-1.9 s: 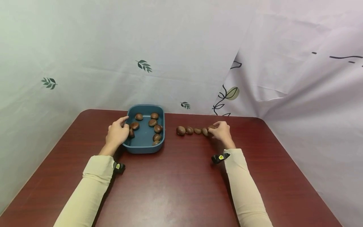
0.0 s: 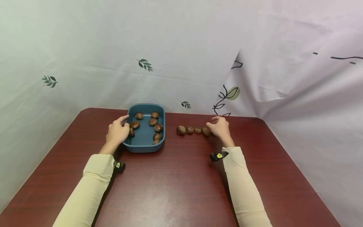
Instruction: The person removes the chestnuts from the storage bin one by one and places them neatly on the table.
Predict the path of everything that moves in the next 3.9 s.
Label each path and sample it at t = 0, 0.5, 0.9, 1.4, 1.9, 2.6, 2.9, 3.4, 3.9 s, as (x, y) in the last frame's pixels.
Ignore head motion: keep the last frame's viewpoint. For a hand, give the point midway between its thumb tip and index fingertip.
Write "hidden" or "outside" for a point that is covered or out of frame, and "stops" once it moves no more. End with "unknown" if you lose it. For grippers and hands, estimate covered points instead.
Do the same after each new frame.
brown chestnut: (132, 132) (132, 132) (132, 132) (132, 132) (132, 132) (132, 132) (132, 132) (138, 131) (161, 125)
right hand: (208, 121) (181, 114) (161, 116) (139, 124) (129, 130) (124, 133) (124, 136) (132, 131) (155, 125)

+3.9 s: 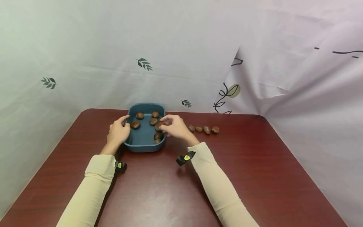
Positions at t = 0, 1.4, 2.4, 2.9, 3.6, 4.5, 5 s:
brown chestnut: (162, 125) (181, 136) hidden hidden (183, 138) stops
right hand: (156, 125) (177, 138) (170, 131) (153, 133) (144, 133) (139, 142) (142, 134)

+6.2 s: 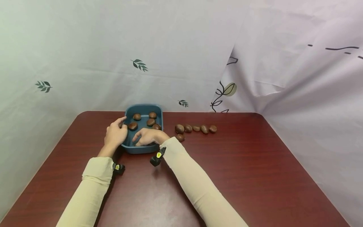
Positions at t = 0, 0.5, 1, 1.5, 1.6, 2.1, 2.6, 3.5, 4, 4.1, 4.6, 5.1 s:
brown chestnut: hidden (134, 144) (130, 143) (139, 135) (143, 133) (169, 129) (187, 133) (189, 138) stops
right hand: (128, 145) (124, 147) (122, 143) (133, 133) (138, 131) (165, 127) (182, 132) (188, 137) (181, 128) (175, 127) (145, 126) (139, 128)

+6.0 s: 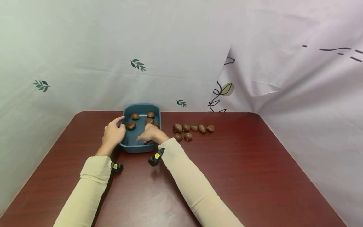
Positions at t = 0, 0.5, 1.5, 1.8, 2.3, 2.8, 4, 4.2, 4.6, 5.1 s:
brown chestnut: (147, 141) (141, 139) (160, 130) (177, 130) (195, 134) (197, 138) stops
right hand: (135, 139) (136, 142) (154, 132) (171, 131) (191, 135) (193, 139) (190, 134) (182, 130) (161, 125) (142, 124)

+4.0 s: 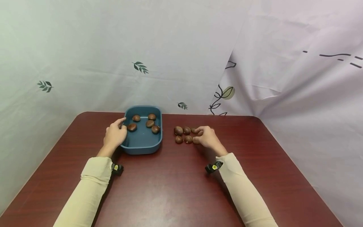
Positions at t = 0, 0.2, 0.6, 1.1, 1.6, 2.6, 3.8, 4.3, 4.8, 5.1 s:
brown chestnut: (155, 129) (155, 129) (155, 129) hidden hidden hidden (141, 130) (151, 127) (164, 129) (174, 130)
right hand: (191, 136) (183, 132) (162, 127) (144, 125) (141, 126) (138, 133) (133, 131) (144, 128) (159, 130) (169, 131)

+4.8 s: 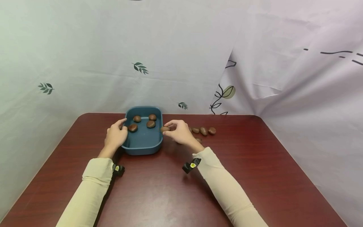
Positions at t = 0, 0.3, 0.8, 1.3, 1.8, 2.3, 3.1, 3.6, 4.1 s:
brown chestnut: (164, 129) (175, 130) (194, 133) (205, 137) (206, 140) stops
right hand: (160, 130) (170, 131) (191, 135) (203, 138) (204, 141) (203, 141) (188, 130) (155, 121) (141, 123)

